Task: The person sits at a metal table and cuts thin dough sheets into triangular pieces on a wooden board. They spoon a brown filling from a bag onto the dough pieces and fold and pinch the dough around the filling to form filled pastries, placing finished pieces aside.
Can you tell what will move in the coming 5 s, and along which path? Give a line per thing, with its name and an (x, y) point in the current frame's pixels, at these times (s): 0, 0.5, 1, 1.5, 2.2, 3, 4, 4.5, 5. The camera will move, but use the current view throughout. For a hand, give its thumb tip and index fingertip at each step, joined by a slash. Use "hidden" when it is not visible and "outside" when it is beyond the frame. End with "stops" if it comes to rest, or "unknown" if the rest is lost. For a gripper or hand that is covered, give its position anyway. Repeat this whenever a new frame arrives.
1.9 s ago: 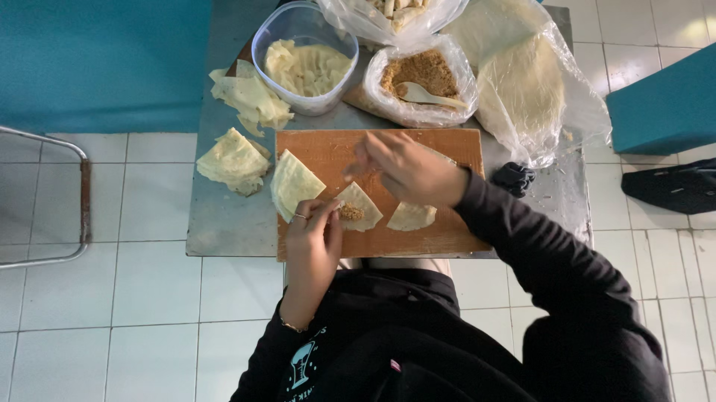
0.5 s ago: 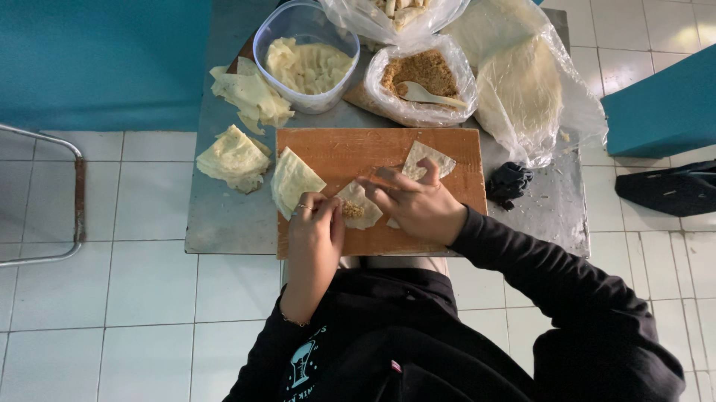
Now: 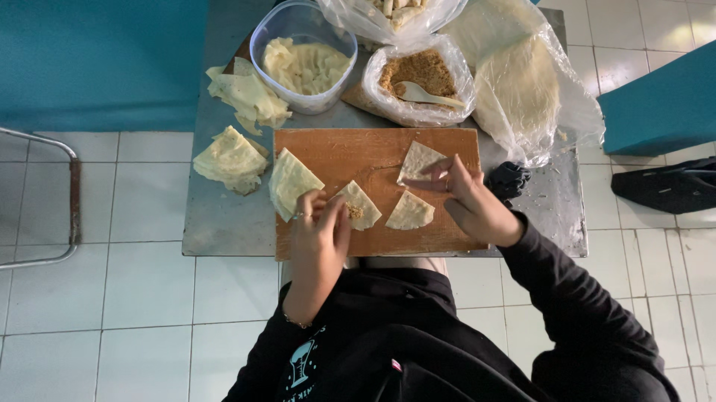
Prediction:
left hand: (346, 213)/(342, 199) (388, 240)/(397, 221) (396, 239)/(399, 221) (398, 241)/(398, 224) (406, 246)/(407, 233) (405, 246)/(409, 231) (430, 214)/(408, 179) (426, 215)/(406, 179) (424, 215)/(407, 181)
right hand: (451, 197)/(433, 157) (431, 226)/(410, 198) (436, 220)/(414, 192) (446, 220)/(421, 210) (349, 71)/(330, 54) (352, 56)/(325, 29) (442, 172)/(432, 144) (443, 169)/(423, 142) (442, 176)/(422, 153)

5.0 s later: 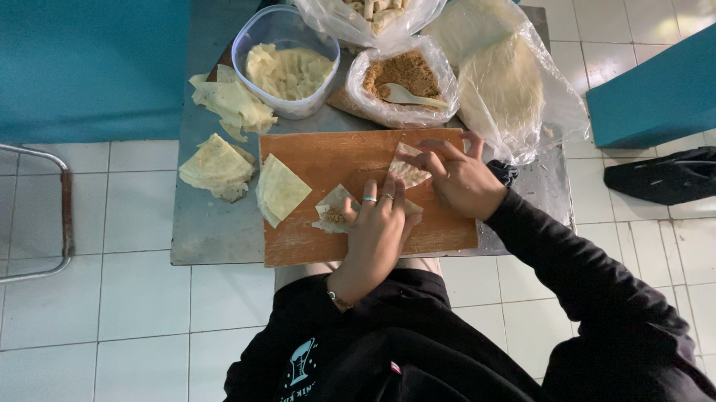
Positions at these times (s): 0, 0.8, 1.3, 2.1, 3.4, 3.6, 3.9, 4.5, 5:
left hand: (416, 215)/(397, 182) (319, 215)/(308, 206) (324, 210)/(318, 208) (332, 213)/(337, 202) (323, 227)/(339, 211) (324, 220)/(339, 208) (331, 212)/(333, 205) (326, 209)/(334, 203) (326, 222)/(339, 208)
right hand: (433, 176)/(412, 154) (411, 205)/(404, 194) (369, 225)/(375, 216) (363, 222)/(373, 213) (358, 227)/(352, 196) (346, 240)/(347, 193) (349, 217)/(347, 204) (346, 213)/(343, 182) (350, 223)/(348, 210)

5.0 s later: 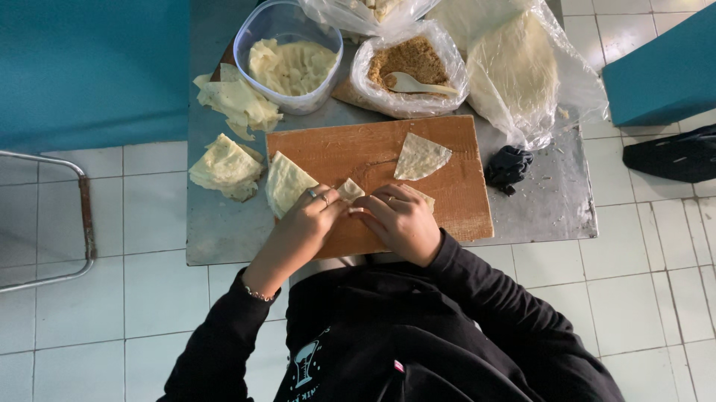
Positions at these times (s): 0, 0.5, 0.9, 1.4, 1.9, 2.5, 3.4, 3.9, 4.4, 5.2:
triangular dough wrapper: (351, 193) (349, 190) (350, 191) (350, 190) (348, 189) (347, 186) (339, 177) (350, 164) (396, 25) hidden
left hand: (337, 217)/(349, 202) (344, 202)/(348, 194) (324, 208)/(340, 202) (337, 209)/(344, 199) (341, 207)/(344, 193) (333, 202)/(343, 187) (330, 194)/(340, 172) (331, 183)/(336, 159) (295, 195)/(271, 180) (400, 210)/(379, 199)
right hand: (361, 217)/(358, 203) (360, 207)/(357, 198) (363, 210)/(356, 199) (355, 210)/(354, 200) (361, 211)/(352, 195) (363, 206)/(352, 183) (367, 188)/(348, 168) (354, 175)/(348, 160) (381, 49)/(379, 32) (445, 89)/(454, 78)

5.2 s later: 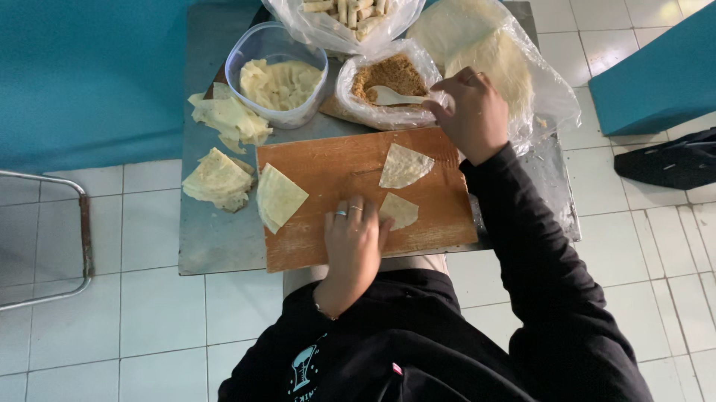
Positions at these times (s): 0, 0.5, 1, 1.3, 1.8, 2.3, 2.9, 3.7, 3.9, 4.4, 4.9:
triangular dough wrapper: (398, 211) (398, 211) (401, 210) (381, 216) (348, 229) stops
white plastic spoon: (396, 97) (399, 79) (398, 94) (405, 88) (386, 192) (371, 217) (369, 222) (380, 212) (388, 196) (393, 93) (393, 93)
left hand: (391, 219)/(370, 209) (379, 227)/(391, 207) (387, 229)/(393, 212) (362, 223)/(365, 213) (334, 238)/(330, 227) (333, 243)/(331, 231) (337, 243)/(343, 228) (336, 242)/(334, 223) (339, 243)/(340, 226) (334, 237)/(330, 224) (339, 234)/(340, 217)
right hand: (430, 102)/(438, 92) (424, 83)/(419, 79) (437, 87)/(434, 85) (453, 87)/(446, 84) (434, 177)/(427, 173) (413, 209)/(407, 202) (414, 225)/(402, 216) (426, 208)/(420, 202) (439, 191)/(434, 184) (426, 127)/(419, 106) (367, 242)/(372, 228)

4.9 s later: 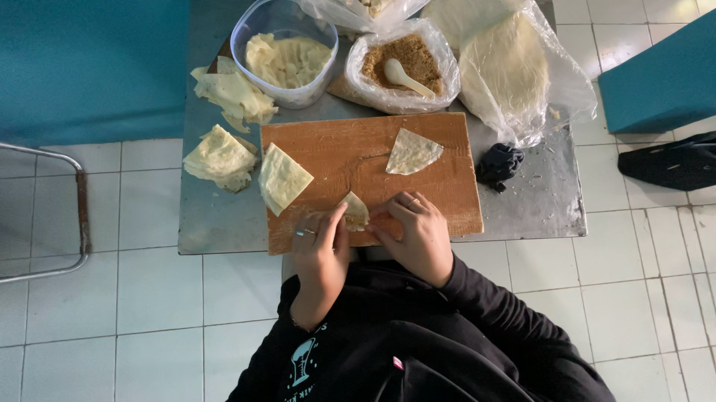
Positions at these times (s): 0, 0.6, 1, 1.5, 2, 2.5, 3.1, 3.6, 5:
left hand: (341, 220)/(344, 203) (335, 239)/(354, 198) (344, 231)/(370, 207) (346, 212)/(343, 195) (338, 212)/(346, 200) (336, 223)/(349, 208) (346, 222)/(348, 210) (340, 226)/(346, 213) (344, 210)/(340, 206)
right hand: (369, 229)/(375, 215) (364, 230)/(359, 206) (359, 239)/(360, 190) (361, 215)/(358, 208) (356, 212)/(356, 197) (365, 225)/(361, 215) (364, 221)/(358, 208) (357, 216)/(351, 206) (357, 214)/(354, 208)

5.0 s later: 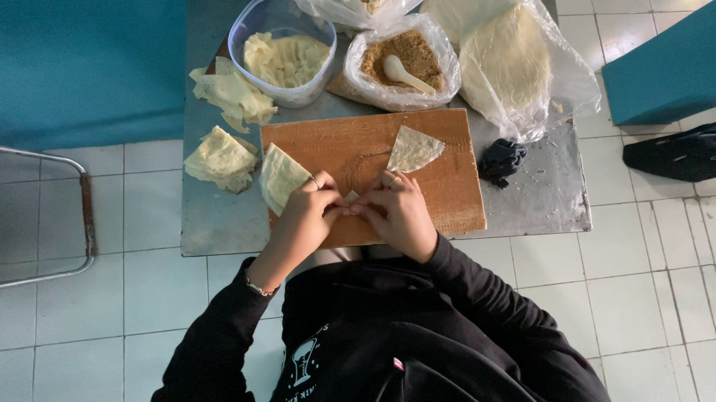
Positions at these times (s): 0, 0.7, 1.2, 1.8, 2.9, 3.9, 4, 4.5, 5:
triangular dough wrapper: (351, 201) (351, 200) (351, 199) (353, 198) (352, 198) (350, 197) (350, 193) (352, 188) (354, 184)
left hand: (346, 209)/(342, 205) (342, 208)/(345, 206) (335, 215)/(341, 209) (329, 219)/(344, 203) (349, 206)/(345, 204) (340, 204)/(342, 198) (338, 204)/(345, 195) (339, 197)/(343, 189) (343, 192)/(345, 177)
right hand: (359, 212)/(356, 206) (361, 212)/(353, 206) (362, 217)/(355, 207) (359, 213)/(358, 206) (363, 213)/(358, 200) (362, 206)/(357, 196) (364, 203)/(358, 196) (363, 205)/(350, 188) (364, 195)/(354, 176)

